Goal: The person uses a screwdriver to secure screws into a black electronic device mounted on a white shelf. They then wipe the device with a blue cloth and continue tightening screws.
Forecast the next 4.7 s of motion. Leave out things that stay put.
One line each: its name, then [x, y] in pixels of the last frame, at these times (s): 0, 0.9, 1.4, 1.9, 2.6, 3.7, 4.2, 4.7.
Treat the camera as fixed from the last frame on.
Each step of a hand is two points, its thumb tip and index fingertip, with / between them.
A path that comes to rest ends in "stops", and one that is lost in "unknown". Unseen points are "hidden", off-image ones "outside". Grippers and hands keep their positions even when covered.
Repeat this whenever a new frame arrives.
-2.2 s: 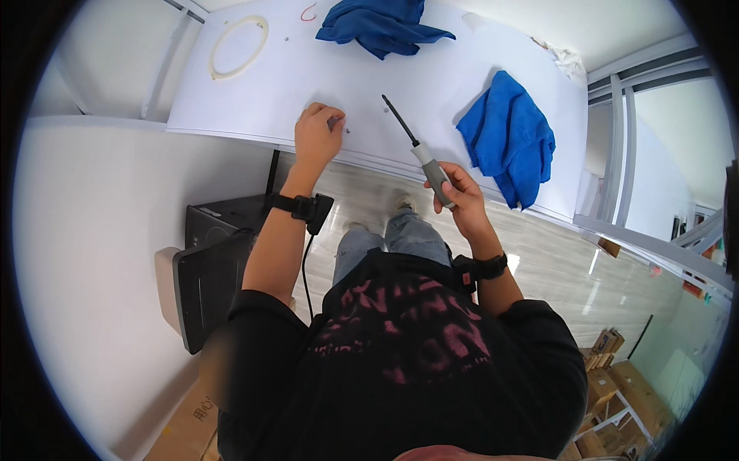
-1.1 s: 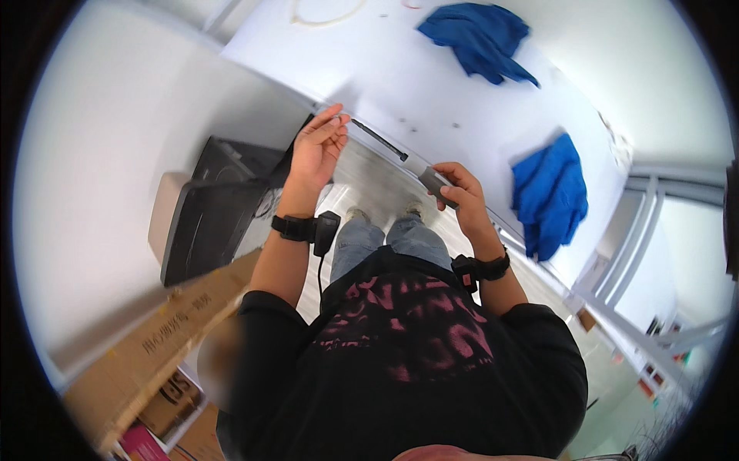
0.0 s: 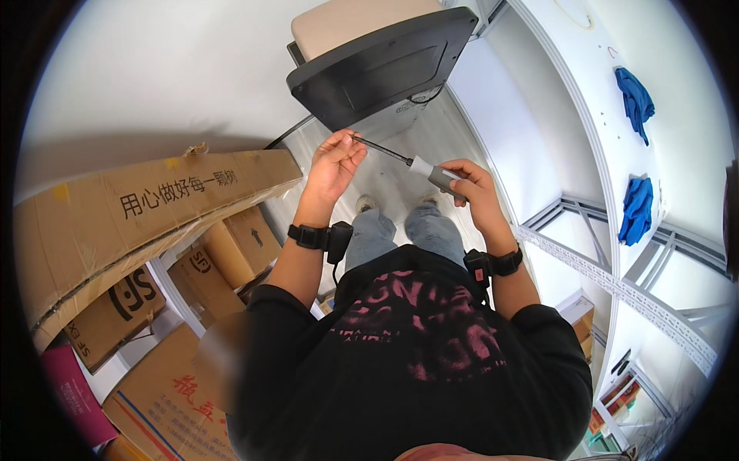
gray-handled screwdriver: [421, 167] [369, 158] [349, 149] [344, 145] [349, 141] stops
small metal screw: [351, 136] [311, 109] [304, 84] hidden hidden hidden hidden hidden
left hand: [347, 137]/[352, 133] [307, 108]/[318, 108] [308, 89]/[299, 62] [310, 86]/[305, 67] stops
right hand: [455, 185]/[443, 170] [392, 180]/[388, 165] [363, 177]/[365, 161] [356, 184]/[367, 162] [371, 177]/[398, 164] [373, 176]/[391, 170] [386, 164]/[383, 179] [399, 168]/[385, 170]

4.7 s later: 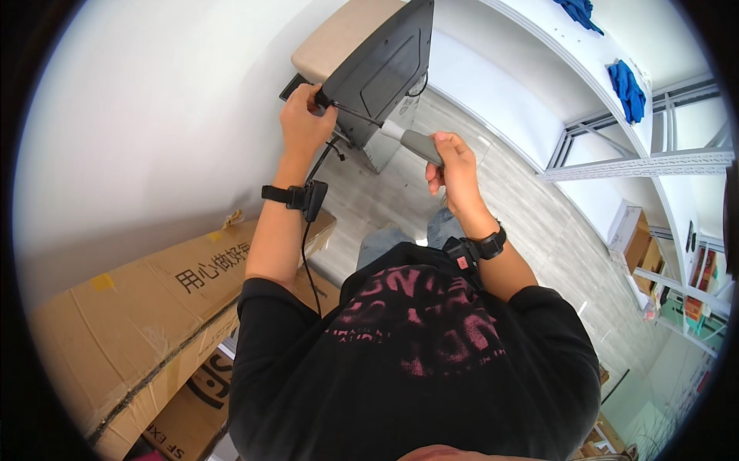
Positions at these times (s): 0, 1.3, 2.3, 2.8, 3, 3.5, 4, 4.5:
gray-handled screwdriver: [394, 130] [586, 98] [577, 63] [530, 76] [509, 88] [431, 156] [392, 168] [387, 162]
small metal screw: hidden [557, 28] [545, 21] [479, 49] [451, 71] [374, 145] [351, 141] [351, 136]
left hand: [331, 104]/[320, 90] [542, 41]/[539, 36] [540, 19]/[542, 23] [471, 50]/[476, 53] [441, 71]/[447, 73] [370, 144]/[375, 148] [345, 142]/[349, 140] [345, 143]/[342, 141]
right hand: [442, 131]/[430, 142] [595, 117]/[589, 108] [590, 77]/[584, 70] [549, 84]/[539, 79] [530, 93]/[519, 89] [453, 165]/[446, 151] [407, 183]/[405, 170] [401, 181]/[400, 168]

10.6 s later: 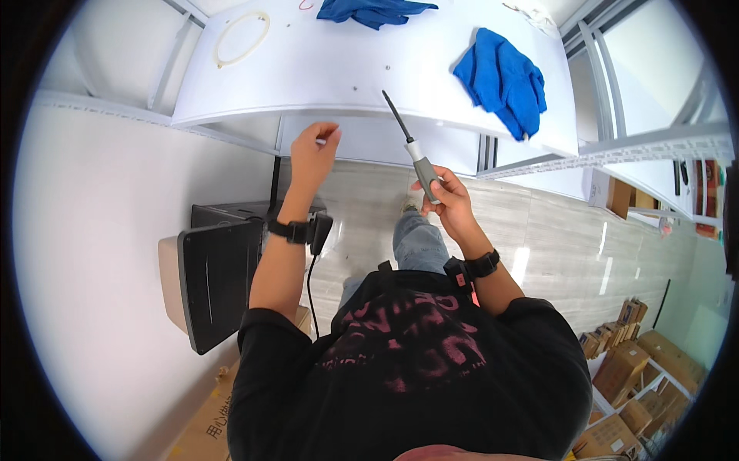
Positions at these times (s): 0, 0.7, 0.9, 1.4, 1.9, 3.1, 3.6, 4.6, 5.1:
gray-handled screwdriver: [416, 152] [419, 119] [393, 125] [323, 186] [293, 273] [293, 315] stops
small metal screw: [354, 88] [341, 97] [337, 99] [262, 188] [252, 278] [261, 305] hidden hidden hidden
left hand: [334, 133]/[332, 128] [350, 89]/[348, 95] [325, 95]/[332, 97] [253, 195]/[259, 188] [252, 276]/[255, 273] [262, 304]/[265, 301] [260, 308]/[254, 307] stops
right hand: [432, 180]/[424, 171] [440, 141]/[432, 134] [419, 143]/[411, 135] [352, 185]/[340, 179] [318, 273]/[308, 262] [306, 323]/[305, 314] [306, 321]/[305, 308] [308, 309]/[313, 303] [307, 311]/[313, 304]

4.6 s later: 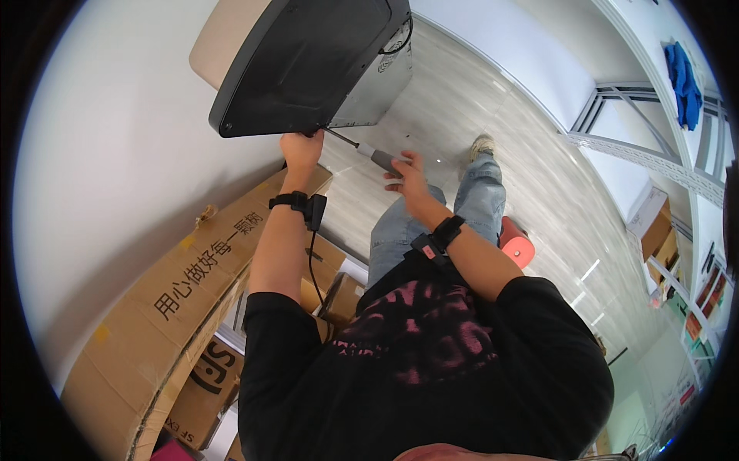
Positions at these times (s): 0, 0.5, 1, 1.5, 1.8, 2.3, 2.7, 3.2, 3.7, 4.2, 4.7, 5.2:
gray-handled screwdriver: [366, 150] [365, 149] [366, 146] [375, 150] [402, 147] [567, 94] [630, 55] [644, 63] [613, 28] [543, 18] [499, 48] [463, 113]
small metal screw: outside outside outside outside outside outside outside outside outside outside [417, 32] [400, 96]
left hand: [320, 129]/[310, 125] [322, 130]/[309, 123] [318, 128]/[310, 126] [318, 128]/[311, 127] [318, 127]/[312, 125] [338, 139]/[325, 134] [530, 6]/[525, 0] [614, 1]/outside outside outside [407, 39]/[412, 40] [393, 98]/[397, 100]
right hand: [398, 155]/[400, 153] [395, 158]/[398, 155] [392, 153]/[397, 154] [409, 151]/[410, 163] [436, 153]/[438, 165] [592, 127]/[580, 126] [646, 89]/[632, 76] [658, 95]/[647, 84] [638, 55]/[625, 46] [582, 31]/[563, 29] [539, 67]/[530, 52] [492, 124]/[489, 117]

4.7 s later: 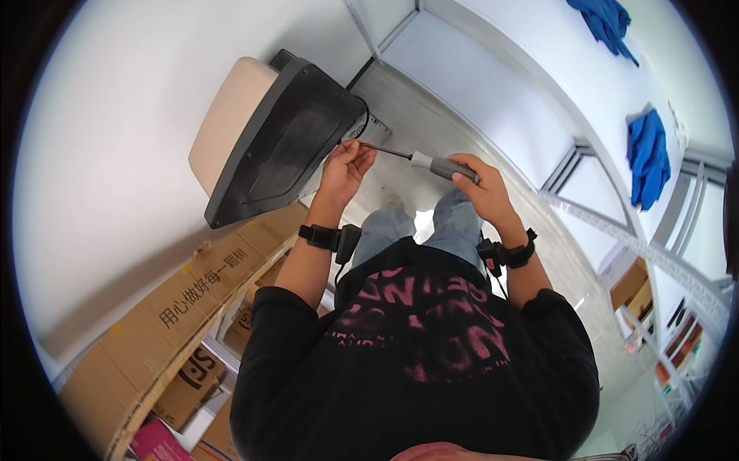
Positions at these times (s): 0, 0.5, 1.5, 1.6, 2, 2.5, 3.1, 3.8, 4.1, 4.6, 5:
gray-handled screwdriver: [421, 160] [397, 204] [389, 156] [389, 155] [389, 149] [390, 138] [393, 135] stops
small metal screw: [358, 142] [352, 184] [357, 117] [357, 115] [356, 112] hidden hidden hidden hidden hidden hidden
left hand: [353, 143]/[358, 143] [349, 181]/[352, 183] [346, 116]/[353, 119] [345, 115]/[353, 118] [344, 115]/[353, 119] [344, 115]/[353, 118] [346, 114]/[355, 117] [344, 113]/[354, 116] [345, 114]/[356, 117] [372, 125]/[371, 124] [352, 112]/[348, 103]
right hand: [456, 177]/[452, 161] [420, 215]/[422, 207] [402, 174]/[405, 169] [401, 172]/[404, 168] [400, 165]/[404, 159] [407, 157]/[419, 145] [418, 150]/[425, 141] [420, 145]/[424, 140] [414, 149]/[419, 139] stops

